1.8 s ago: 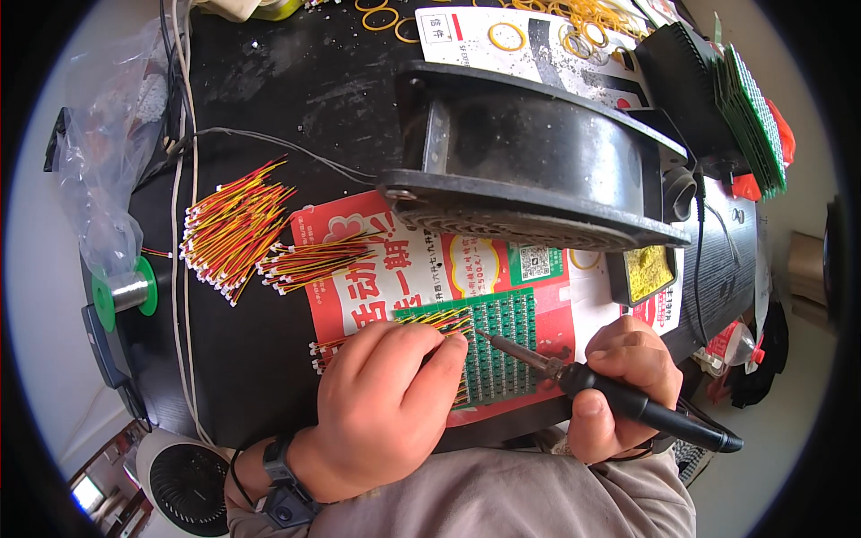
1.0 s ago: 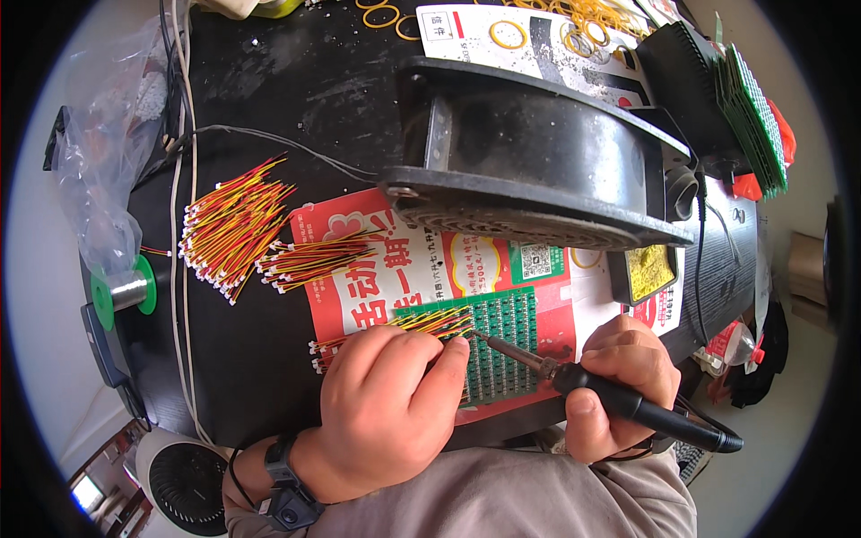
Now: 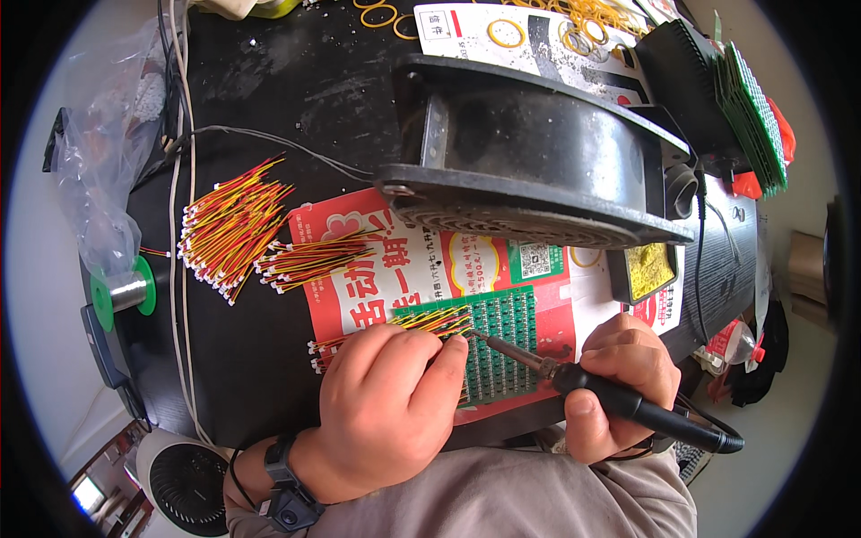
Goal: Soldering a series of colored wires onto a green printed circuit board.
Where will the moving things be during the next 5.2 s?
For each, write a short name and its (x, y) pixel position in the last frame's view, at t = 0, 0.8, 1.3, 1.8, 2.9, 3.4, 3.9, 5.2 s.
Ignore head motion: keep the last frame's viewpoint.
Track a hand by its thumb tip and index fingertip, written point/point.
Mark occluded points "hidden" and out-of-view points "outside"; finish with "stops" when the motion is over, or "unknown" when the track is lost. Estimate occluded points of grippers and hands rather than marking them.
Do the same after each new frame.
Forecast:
right hand: (557, 396)/(584, 358) (565, 397)/(594, 361) (559, 395)/(587, 360) (558, 395)/(586, 359) (572, 401)/(605, 361) (583, 398)/(612, 359) (591, 397)/(611, 354) (576, 396)/(603, 361)

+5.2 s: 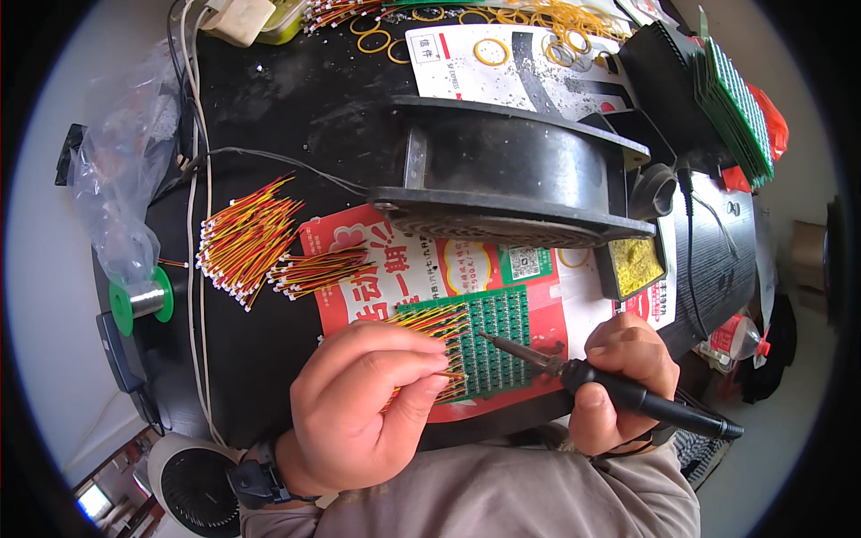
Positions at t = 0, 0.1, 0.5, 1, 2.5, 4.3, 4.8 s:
red and yellow wire lead: (433, 375) (429, 365) (428, 365) (444, 339) stops
left hand: (439, 371)/(442, 361) (434, 364)/(434, 355) (442, 367)/(456, 355) (435, 359)/(449, 344) stops

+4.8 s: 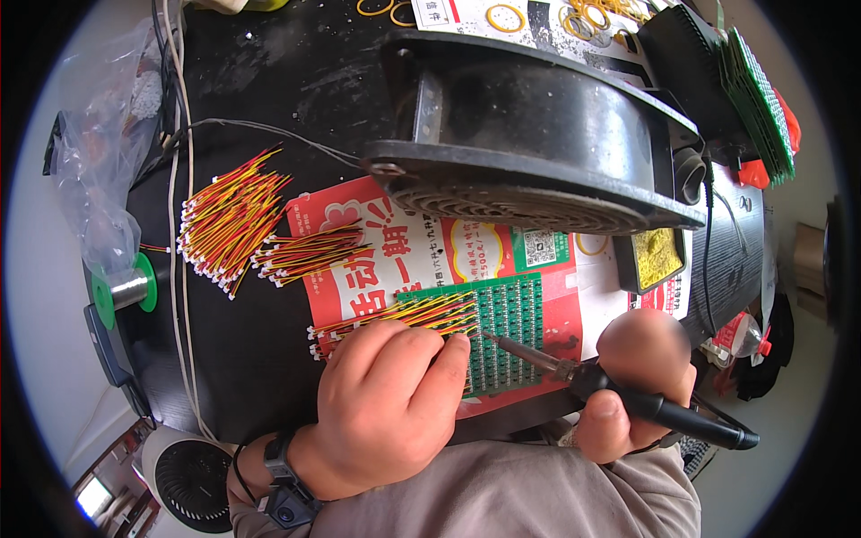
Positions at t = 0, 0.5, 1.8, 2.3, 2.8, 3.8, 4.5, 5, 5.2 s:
red and yellow wire lead: hidden hidden (314, 268) (336, 270) (343, 303) (478, 378) (453, 337) stops
left hand: (439, 359)/(456, 341) (441, 349)/(460, 332) (262, 289)/(259, 287) (300, 296)/(306, 266) (300, 313)/(326, 292) (459, 377)/(469, 362) (443, 358)/(458, 344) stops
right hand: (572, 398)/(604, 358) (587, 395)/(617, 354) (591, 385)/(618, 354) unknown

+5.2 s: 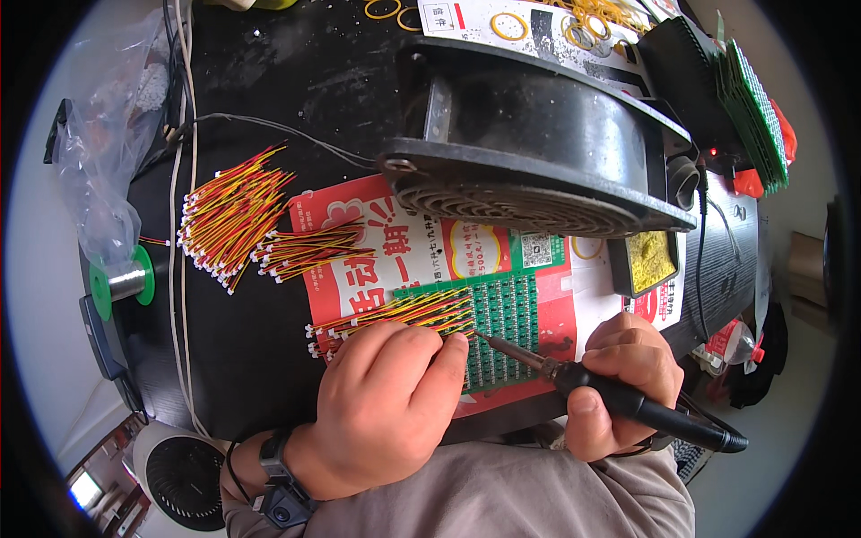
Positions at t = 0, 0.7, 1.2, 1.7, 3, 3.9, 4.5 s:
right hand: (562, 393)/(588, 358) (566, 395)/(598, 358) (562, 395)/(590, 360) (563, 393)/(588, 360) (567, 395)/(597, 361) (565, 406)/(596, 367) (588, 398)/(616, 361)

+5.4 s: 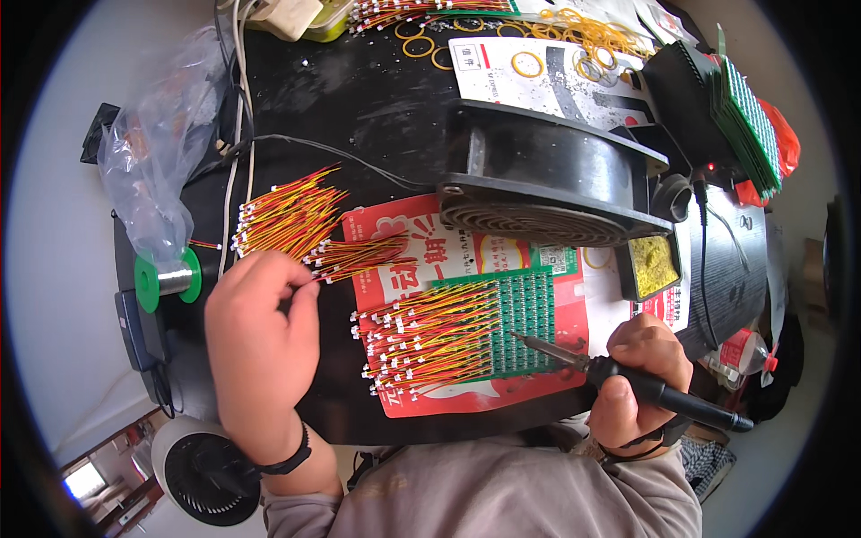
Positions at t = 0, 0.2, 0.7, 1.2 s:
red and yellow wire lead: (336, 272) (338, 296) (455, 372) (490, 381)
left hand: (298, 290)/(295, 283) (302, 310)/(310, 298) (439, 365)/(444, 361) (469, 377)/(485, 362)

